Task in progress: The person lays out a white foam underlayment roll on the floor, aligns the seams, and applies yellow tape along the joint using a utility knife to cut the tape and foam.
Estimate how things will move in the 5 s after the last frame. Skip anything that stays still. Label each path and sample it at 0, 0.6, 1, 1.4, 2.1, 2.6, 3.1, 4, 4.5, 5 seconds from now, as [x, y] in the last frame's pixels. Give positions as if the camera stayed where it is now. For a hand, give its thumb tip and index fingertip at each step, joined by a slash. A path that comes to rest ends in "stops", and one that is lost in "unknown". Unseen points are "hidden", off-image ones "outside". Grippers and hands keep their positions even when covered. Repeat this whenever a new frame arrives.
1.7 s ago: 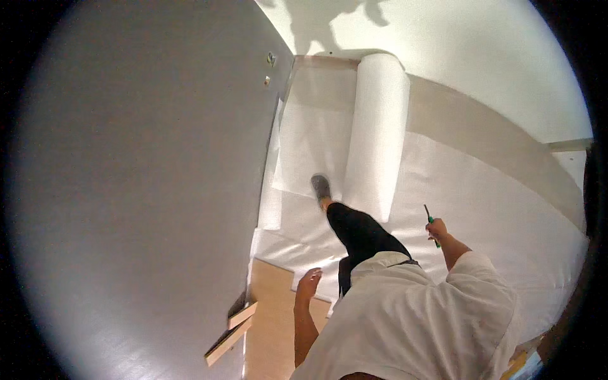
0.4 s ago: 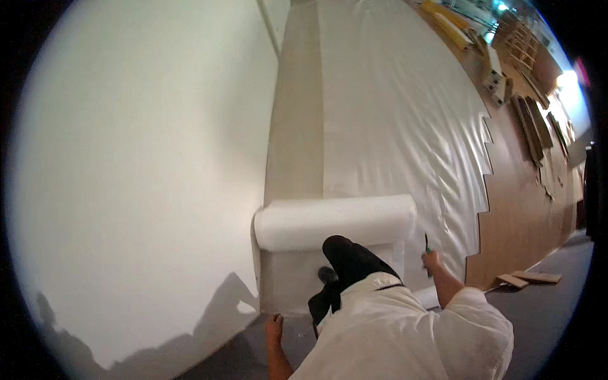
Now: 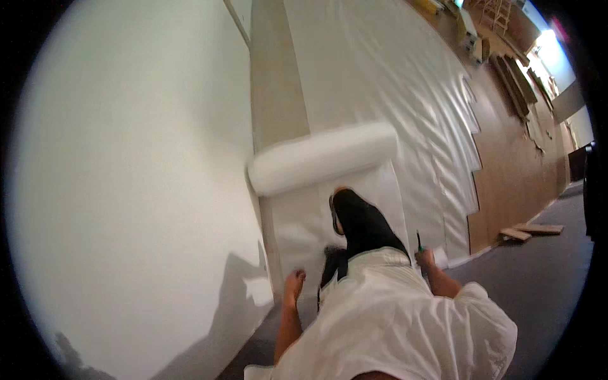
green utility knife: [420, 251] [406, 200] [391, 121] [398, 140] [358, 82] [359, 105] [343, 32] [336, 29] [321, 14] [320, 3]
left hand: [308, 270]/[307, 269] [304, 232]/[303, 232] [288, 181]/[288, 183] [280, 179]/[281, 182] [259, 115]/[262, 119] [259, 84]/[261, 88] [262, 62]/[263, 66] [261, 45]/[262, 48] [262, 18]/[264, 20] [254, 25]/[255, 27]
right hand: [415, 254]/[419, 253] [401, 198]/[402, 201] [385, 123]/[385, 125] [388, 139]/[389, 142] [353, 84]/[354, 86] [353, 108]/[354, 109] [338, 32]/[338, 34] [332, 31]/[333, 33] [317, 15]/[319, 16] [317, 3]/[317, 5]

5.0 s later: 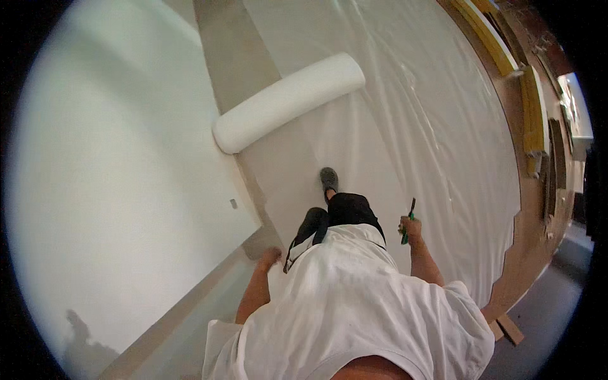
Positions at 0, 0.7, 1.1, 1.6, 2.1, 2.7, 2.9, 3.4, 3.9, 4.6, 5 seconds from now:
green utility knife: [409, 219] [383, 150] [350, 87] [346, 92] [326, 16] [325, 14] [328, 23] outside outside outside outside
left hand: [278, 249]/[280, 250] [267, 203]/[268, 207] [215, 135]/[220, 138] [219, 76]/[221, 80] [213, 85]/[216, 90] [225, 81]/[228, 84] [205, 58]/[208, 60] [200, 32]/[203, 37] [206, 60]/[208, 64] [188, 18]/[191, 20] [192, 7]/[194, 8]
right hand: [403, 218]/[402, 219] [375, 152]/[375, 154] [343, 89]/[343, 90] [339, 97]/[340, 99] [317, 16]/[319, 19] [319, 14]/[321, 18] [322, 25]/[323, 27] [280, 3]/[280, 4] outside outside outside

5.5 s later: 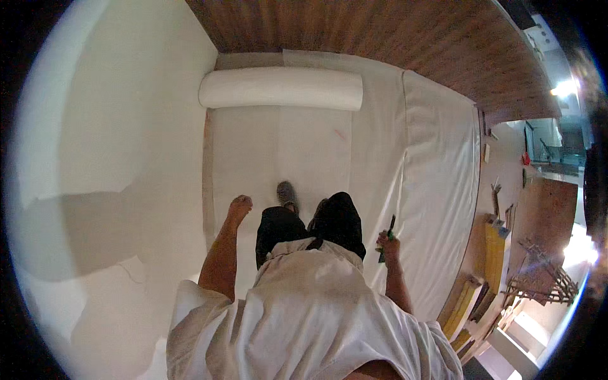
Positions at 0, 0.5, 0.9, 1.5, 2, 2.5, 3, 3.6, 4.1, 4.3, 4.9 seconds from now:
white foam underlayment roll: [281, 87] [281, 87] [281, 87] [281, 87] [281, 87] [324, 99] [336, 109] [334, 82] [334, 87] [337, 93] [345, 86]
green utility knife: [389, 237] [423, 186] [433, 98] [417, 63] [387, 70] [382, 86] [381, 102] [376, 70] [374, 75] [373, 86] [390, 84]
small yellow tape roll: [380, 249] [413, 209] [431, 132] [418, 79] [395, 85] [394, 105] [393, 108] [380, 73] stops
left hand: [249, 198]/[251, 201] [295, 196]/[297, 196] [321, 159]/[319, 161] [349, 111]/[346, 114] [379, 96]/[380, 98] [371, 114]/[371, 112] [378, 121]/[380, 123] [373, 81]/[376, 80] [374, 90]/[374, 86] [369, 96]/[368, 92] [372, 88]/[370, 87]
right hand: [382, 234]/[380, 233] [417, 186]/[416, 188] [428, 98]/[427, 97] [399, 73]/[399, 77] [389, 71]/[388, 72] [379, 89]/[381, 89] [376, 105]/[378, 106] [372, 74]/[373, 73] [373, 79]/[371, 79] [372, 90]/[369, 90] [386, 82]/[390, 87]

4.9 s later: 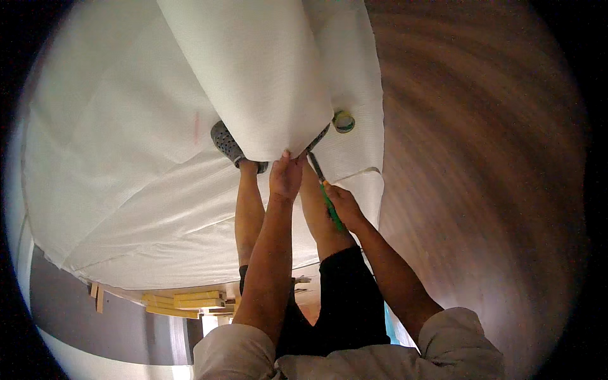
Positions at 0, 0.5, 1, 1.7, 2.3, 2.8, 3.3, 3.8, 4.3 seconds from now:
white foam underlayment roll: [255, 65] [307, 74] [316, 88] [286, 15] [285, 49] [312, 134] [315, 125] [315, 92] [312, 75]
green utility knife: [328, 195] [339, 177] [351, 199] [346, 84] [361, 136] [349, 177] [342, 148] [350, 120] [342, 47]
left hand: [285, 152]/[293, 139] [320, 154]/[322, 140] [327, 175]/[333, 163] [327, 154]/[330, 140] [306, 102]/[328, 81] [326, 178]/[338, 165] [318, 167]/[329, 145] [327, 116]/[341, 120] [336, 123]/[341, 106]
right hand: [328, 184]/[322, 193] [332, 176]/[328, 171] [349, 193]/[343, 195] [335, 63]/[331, 84] [352, 121]/[349, 136] [346, 172]/[340, 175] [341, 140]/[333, 146] [348, 109]/[340, 118] [337, 32]/[327, 45]

